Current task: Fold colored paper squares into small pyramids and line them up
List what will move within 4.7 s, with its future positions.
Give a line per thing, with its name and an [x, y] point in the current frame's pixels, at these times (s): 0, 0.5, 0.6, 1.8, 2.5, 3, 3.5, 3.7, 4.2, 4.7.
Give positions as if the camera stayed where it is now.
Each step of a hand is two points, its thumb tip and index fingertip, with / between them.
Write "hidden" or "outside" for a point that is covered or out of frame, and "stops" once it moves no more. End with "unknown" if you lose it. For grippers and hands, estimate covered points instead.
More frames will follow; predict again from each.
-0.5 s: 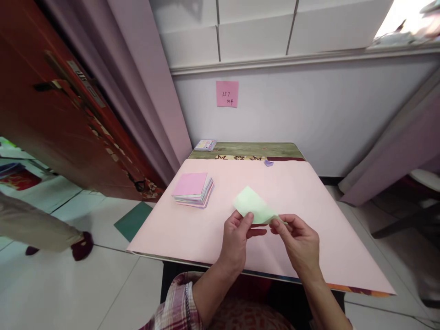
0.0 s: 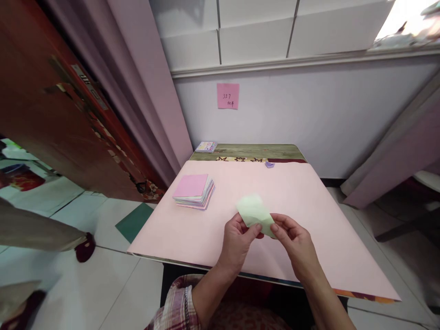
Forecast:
light green paper square: [256, 214] [261, 219] [261, 222] [264, 224] [260, 228] [244, 228] [246, 242] [252, 251] [259, 223] [256, 219]
left hand: [264, 225]/[260, 217] [260, 223]/[260, 224] [259, 225]/[259, 223] [261, 224]/[259, 227] [256, 226]/[255, 226] [247, 227]/[246, 224] [247, 241]/[245, 238] [254, 247]/[252, 243] [257, 227]/[253, 228] [254, 229]/[255, 222]
right hand: [271, 225]/[270, 218] [264, 229]/[264, 231] [264, 229]/[263, 229] [274, 224]/[277, 207] [263, 228]/[264, 217] [256, 225]/[254, 228] [255, 240]/[255, 226] [258, 232]/[256, 218] [261, 230]/[259, 230] [258, 232]/[257, 228]

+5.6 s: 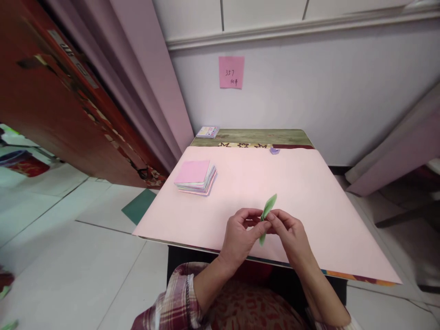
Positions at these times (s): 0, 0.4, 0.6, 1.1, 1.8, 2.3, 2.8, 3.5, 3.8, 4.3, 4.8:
light green paper square: [267, 213] [272, 219] [270, 218] [271, 221] [260, 214] [264, 213] [270, 218] [264, 222] [261, 224] [259, 222] [256, 212]
left hand: [270, 224]/[264, 215] [276, 230]/[271, 220] [273, 228]/[269, 220] [275, 234]/[270, 223] [262, 217]/[260, 205] [254, 219]/[258, 204] [263, 219]/[262, 203] [268, 217]/[251, 203] [266, 218]/[257, 211] [250, 212]/[259, 211] [253, 206]/[254, 204]
right hand: [268, 216]/[264, 220] [266, 219]/[268, 223] [267, 220]/[270, 226] [268, 223]/[272, 229] [264, 219]/[262, 219] [268, 219]/[268, 213] [276, 219]/[271, 212] [275, 223]/[269, 208] [276, 224]/[272, 208] [269, 231]/[263, 212] [268, 212]/[268, 206]

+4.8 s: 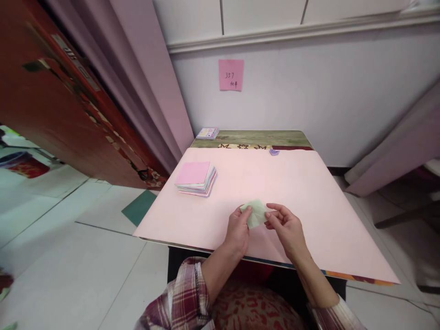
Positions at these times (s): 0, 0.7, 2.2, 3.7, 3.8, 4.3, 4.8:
light green paper square: [256, 213] [256, 192] [255, 187] [255, 189] [255, 189] [256, 192] [259, 189]
left hand: [253, 206]/[254, 204] [245, 191]/[247, 185] [249, 194]/[254, 190] [251, 186]/[252, 179] [249, 186]/[252, 179] [255, 191]/[260, 190] [256, 190]/[260, 191]
right hand: [268, 212]/[268, 206] [266, 190]/[265, 192] [263, 191]/[261, 191] [264, 185]/[264, 189] [264, 186]/[265, 187] [262, 188]/[258, 185] [262, 187]/[266, 189]

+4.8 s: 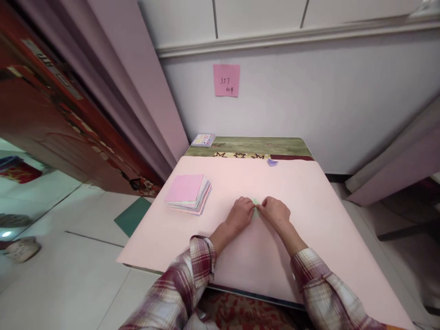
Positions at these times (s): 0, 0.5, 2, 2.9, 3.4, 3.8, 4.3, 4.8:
light green paper square: [256, 208] [252, 211] [244, 210] [247, 209] [245, 206] stops
left hand: [253, 211]/[257, 211] [253, 204]/[256, 208] [237, 210]/[243, 210] [239, 209]/[242, 209] [241, 206]/[240, 208] [245, 205]/[240, 207] [240, 202]/[240, 198] [248, 218]/[249, 208]
right hand: [259, 206]/[264, 207] [256, 200]/[255, 207] [247, 219]/[247, 210] [248, 219]/[249, 210] [250, 209]/[250, 207] [252, 205]/[251, 201] [253, 205]/[247, 202] [253, 208]/[245, 200]

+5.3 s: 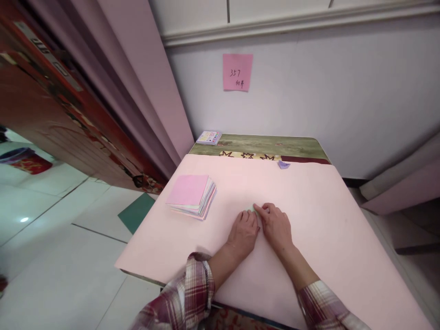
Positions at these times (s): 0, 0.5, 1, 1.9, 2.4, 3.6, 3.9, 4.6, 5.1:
light green paper square: [251, 211] [255, 212] [254, 211] [257, 206] [273, 200] [274, 199] [270, 200] [269, 206] [266, 209]
left hand: [257, 226]/[259, 214] [257, 228]/[260, 217] [251, 227]/[256, 216] [259, 205]/[257, 209] [270, 206]/[267, 205] [272, 209]/[272, 210] [276, 205]/[271, 206] [272, 204]/[273, 208] [264, 209]/[266, 212]
right hand: [262, 213]/[255, 206] [265, 212]/[264, 210] [258, 213]/[263, 215] [262, 204]/[261, 205] [276, 199]/[275, 199] [278, 202]/[277, 203] [275, 203]/[274, 204] [272, 205]/[268, 205] [273, 206]/[271, 207]

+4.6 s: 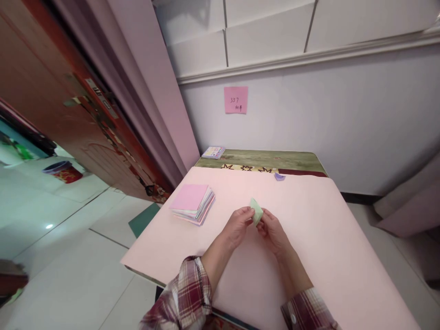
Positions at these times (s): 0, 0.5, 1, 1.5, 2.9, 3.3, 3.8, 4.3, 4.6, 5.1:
light green paper square: [256, 212] [253, 214] [253, 216] [250, 221] [251, 223] [252, 224] [251, 222] stops
left hand: [256, 209]/[259, 214] [249, 213]/[252, 217] [250, 217]/[249, 222] [251, 218]/[247, 216] [251, 215]/[253, 214] [249, 216]/[253, 214] [248, 223]/[251, 222] [247, 221]/[248, 222] [246, 218]/[246, 220] [247, 220]/[246, 216]
right hand: [258, 211]/[257, 212] [260, 212]/[260, 214] [260, 214]/[262, 220] [254, 217]/[255, 217] [254, 221]/[259, 233] [257, 227]/[252, 223] [256, 222]/[254, 223] stops

